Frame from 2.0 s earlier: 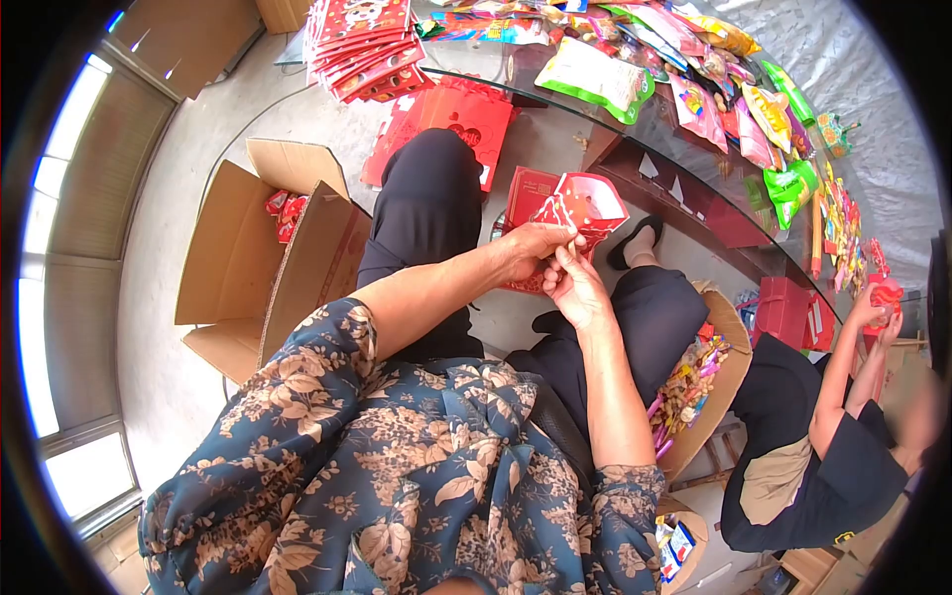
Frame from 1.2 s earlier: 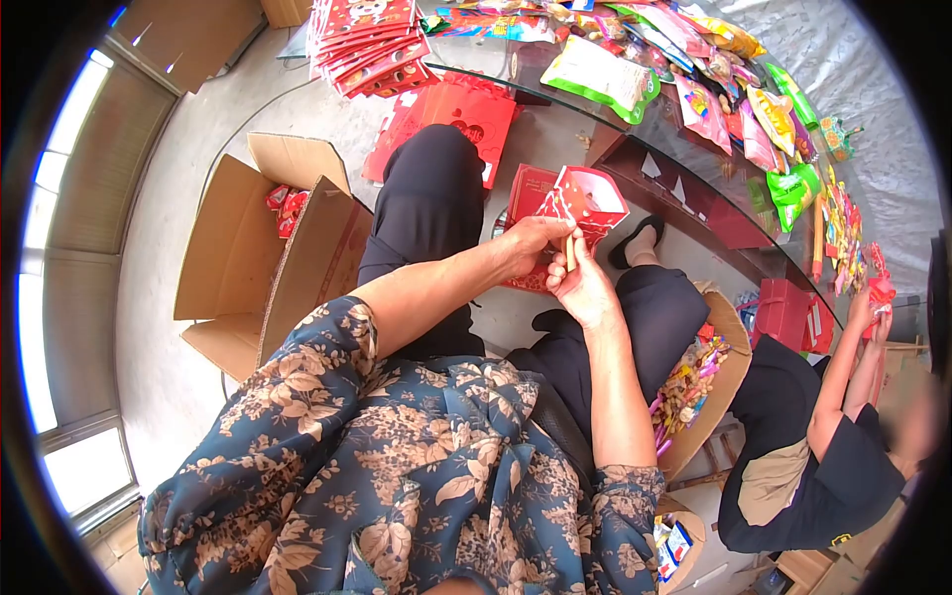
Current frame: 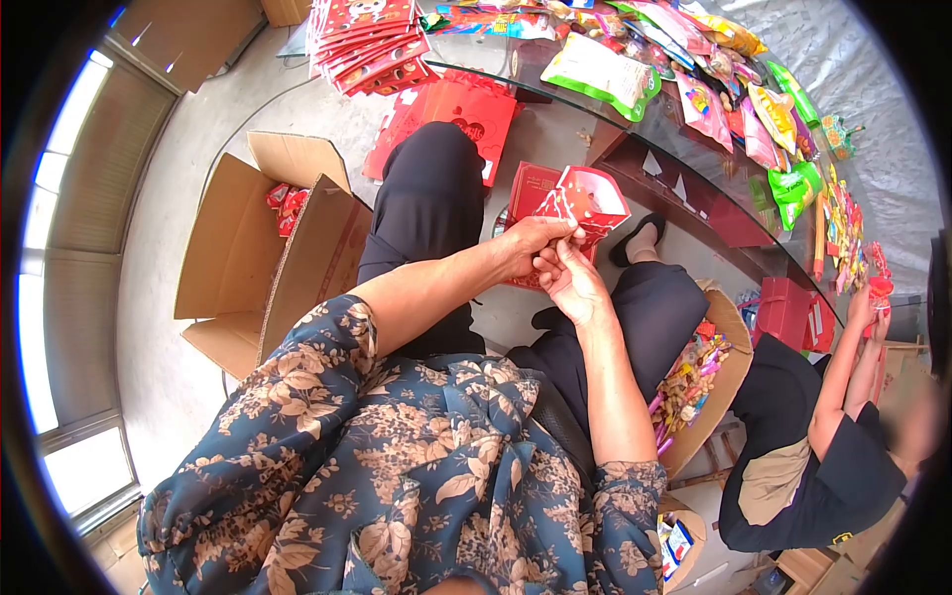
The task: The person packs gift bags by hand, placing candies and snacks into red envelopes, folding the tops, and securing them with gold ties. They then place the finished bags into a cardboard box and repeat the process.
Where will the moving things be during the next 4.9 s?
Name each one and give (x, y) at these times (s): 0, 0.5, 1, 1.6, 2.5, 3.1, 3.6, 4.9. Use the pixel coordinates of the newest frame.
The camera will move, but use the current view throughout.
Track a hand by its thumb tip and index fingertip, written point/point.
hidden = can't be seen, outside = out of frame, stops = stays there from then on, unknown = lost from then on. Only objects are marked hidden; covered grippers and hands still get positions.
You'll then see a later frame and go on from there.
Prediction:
red drawstring gift bag: (577, 210) (554, 214) (560, 212) (564, 217) (577, 224) (582, 231) (585, 235) (564, 213)
left hand: (570, 221)/(575, 238) (565, 216)/(572, 223) (572, 218)/(578, 229) (573, 220)/(578, 232) (579, 236)/(580, 247) (583, 244)/(581, 250) (580, 250)/(576, 256) (579, 228)/(589, 244)
right hand: (565, 240)/(557, 240) (529, 299)/(531, 305) (578, 239)/(574, 232) (592, 268)/(584, 267) (622, 228)/(622, 225) (611, 237)/(626, 228) (617, 237)/(619, 230) (595, 249)/(590, 247)

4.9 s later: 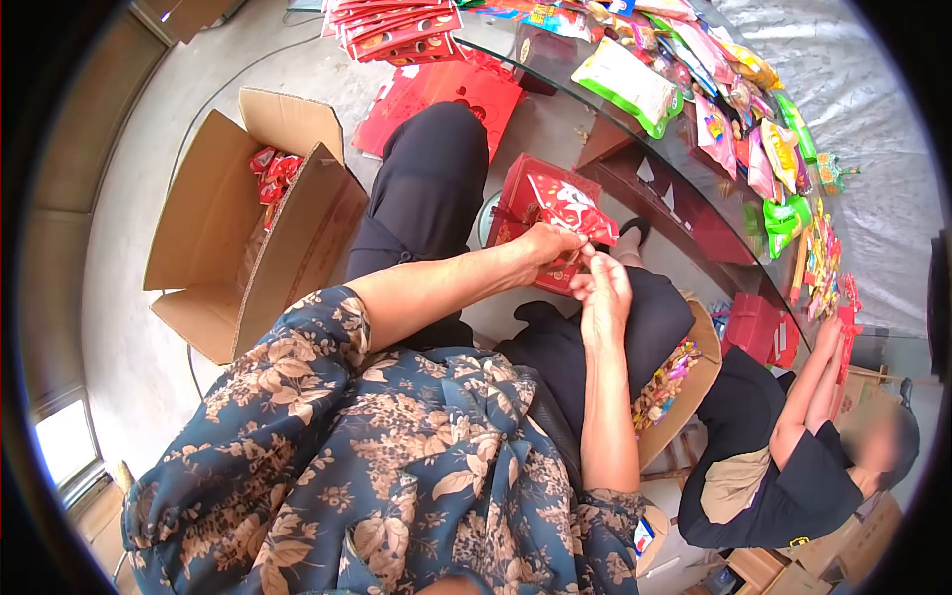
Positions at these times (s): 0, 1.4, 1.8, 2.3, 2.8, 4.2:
red drawstring gift bag: (573, 216) (565, 242) (582, 237) (572, 235) stops
left hand: (585, 233)/(593, 249) (554, 256)/(549, 260) (571, 258)/(567, 255) (566, 233)/(568, 235) stops
right hand: (599, 255)/(593, 252) (580, 258)/(571, 254) (603, 256)/(595, 246) (595, 245)/(584, 240) (577, 243)/(572, 233) (576, 243)/(577, 243)

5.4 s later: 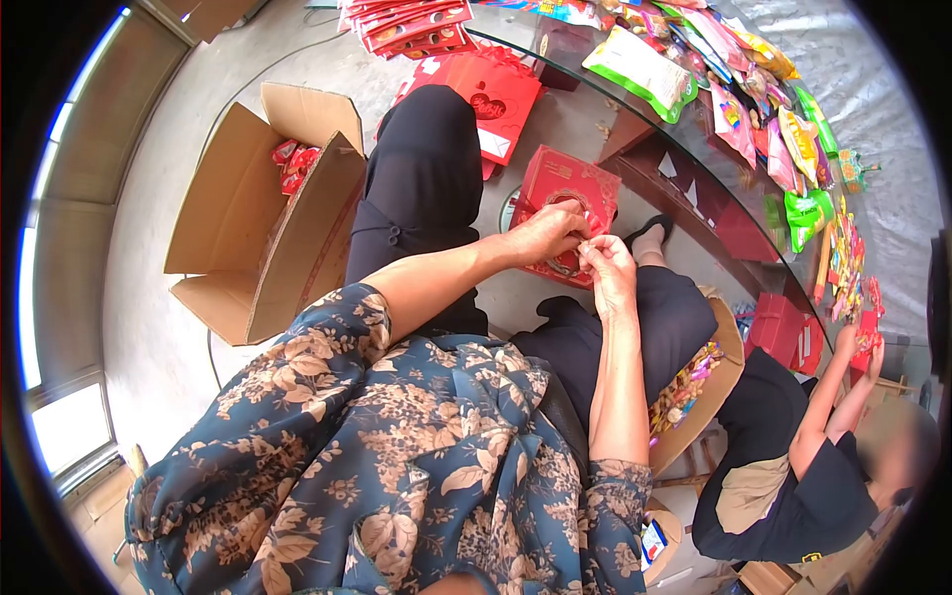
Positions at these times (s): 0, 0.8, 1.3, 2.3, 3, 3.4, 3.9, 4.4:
left hand: (576, 246)/(582, 235) (587, 229)/(584, 237) (566, 214)/(564, 216) (570, 216)/(569, 220) (579, 225)/(573, 229) (580, 223)/(577, 227) (577, 223)/(571, 225) (571, 207)/(569, 212)
right hand: (584, 244)/(591, 242) (592, 240)/(599, 240) (589, 249)/(599, 253) (586, 251)/(585, 239) (574, 244)/(577, 245) (561, 255)/(564, 260) (597, 247)/(595, 249) (602, 246)/(599, 249)

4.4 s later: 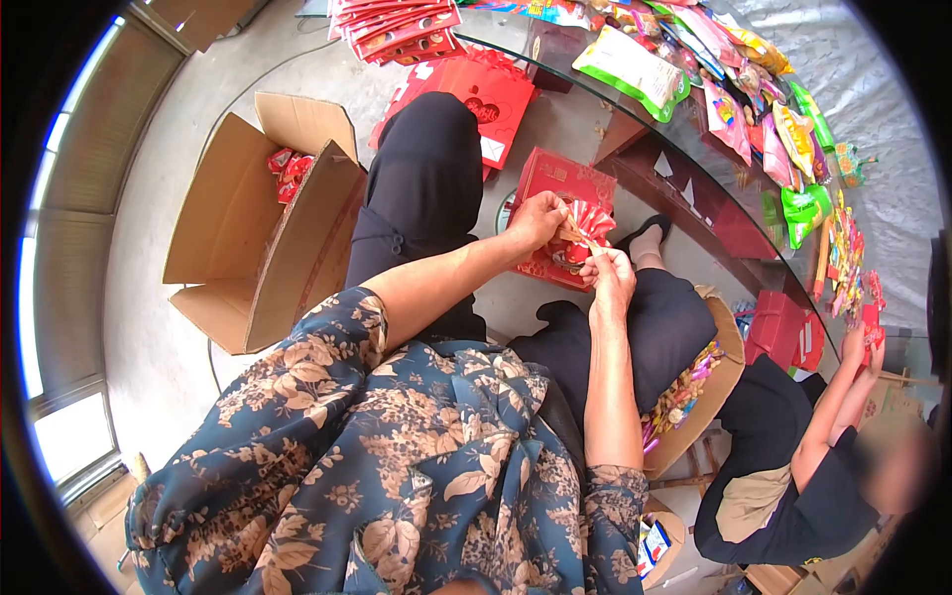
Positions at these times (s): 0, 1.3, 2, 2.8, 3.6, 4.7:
red drawstring gift bag: (582, 235) (579, 239) (582, 231) (556, 134) (230, 213) (280, 234)
left hand: (565, 209)/(563, 214) (574, 243)/(566, 221) (575, 242)/(573, 196) (528, 110)/(513, 81) (220, 206)/(213, 199) (275, 230)/(288, 229)
right hand: (597, 247)/(594, 251) (594, 247)/(596, 254) (596, 242)/(594, 243) (628, 244)/(623, 240) (603, 241)/(597, 241) (583, 267)/(579, 268)

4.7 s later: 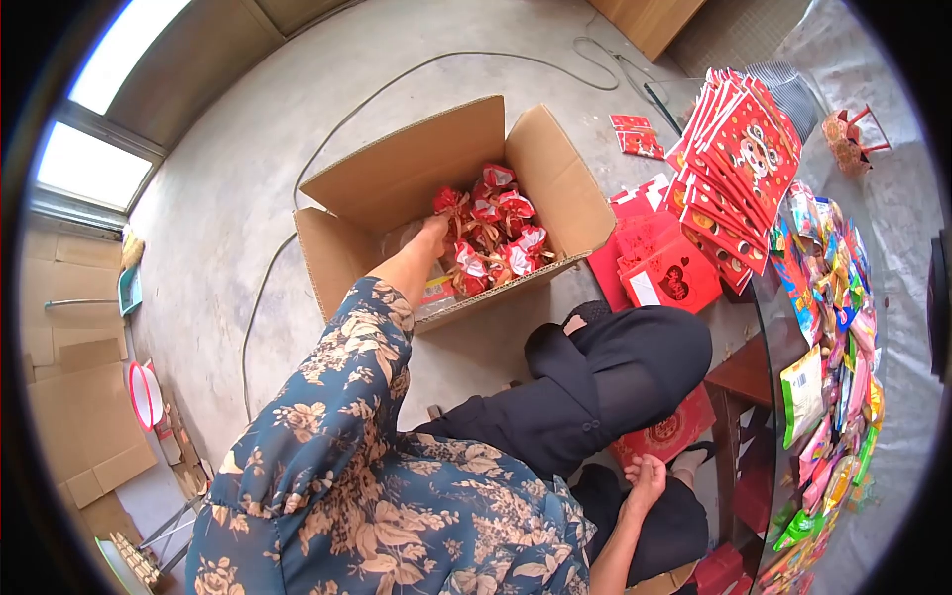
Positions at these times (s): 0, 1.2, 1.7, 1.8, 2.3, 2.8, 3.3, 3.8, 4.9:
red drawstring gift bag: (756, 152) (763, 157) (779, 155) (824, 206) (702, 455) (692, 460) (706, 420) (706, 417) (679, 456)
left hand: (449, 207)/(458, 216) (748, 173)/(746, 161) (774, 160)/(773, 150) (809, 229)/(812, 217) (714, 453)/(727, 449) (701, 450)/(708, 451) (734, 415)/(736, 417) (729, 393)/(731, 396) (684, 468)/(697, 429)
right hand: (648, 458)/(644, 456) (653, 450)/(650, 446) (656, 449)/(653, 445) (660, 447)/(655, 442) (696, 468)/(689, 457) (689, 463)/(682, 451) (680, 465)/(675, 451) (669, 463)/(678, 453) (675, 461)/(674, 460)

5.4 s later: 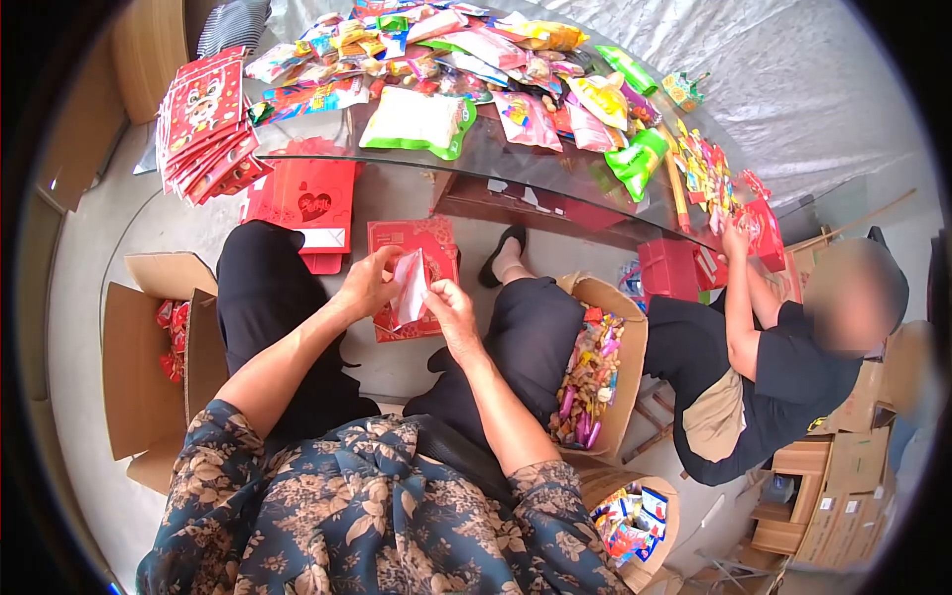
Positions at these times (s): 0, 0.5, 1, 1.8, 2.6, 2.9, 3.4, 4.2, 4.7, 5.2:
red drawstring gift bag: (409, 289) (410, 283) (411, 274) (426, 263) (421, 291) (428, 295) (429, 296) (436, 302) (429, 309) (427, 311)
left hand: (394, 285)/(397, 248) (394, 266)/(386, 258) (402, 267)/(392, 256) (409, 291)/(410, 283) (404, 273)/(399, 263) (414, 284)/(409, 271) (432, 340)/(428, 326) (428, 330)/(422, 317) stops
right hand: (423, 292)/(424, 294) (435, 288)/(432, 295) (445, 281)/(445, 283) (396, 272)/(393, 254) (448, 295)/(459, 281) (451, 290)/(459, 292) (448, 295)/(455, 297) (446, 298)/(450, 298) stops

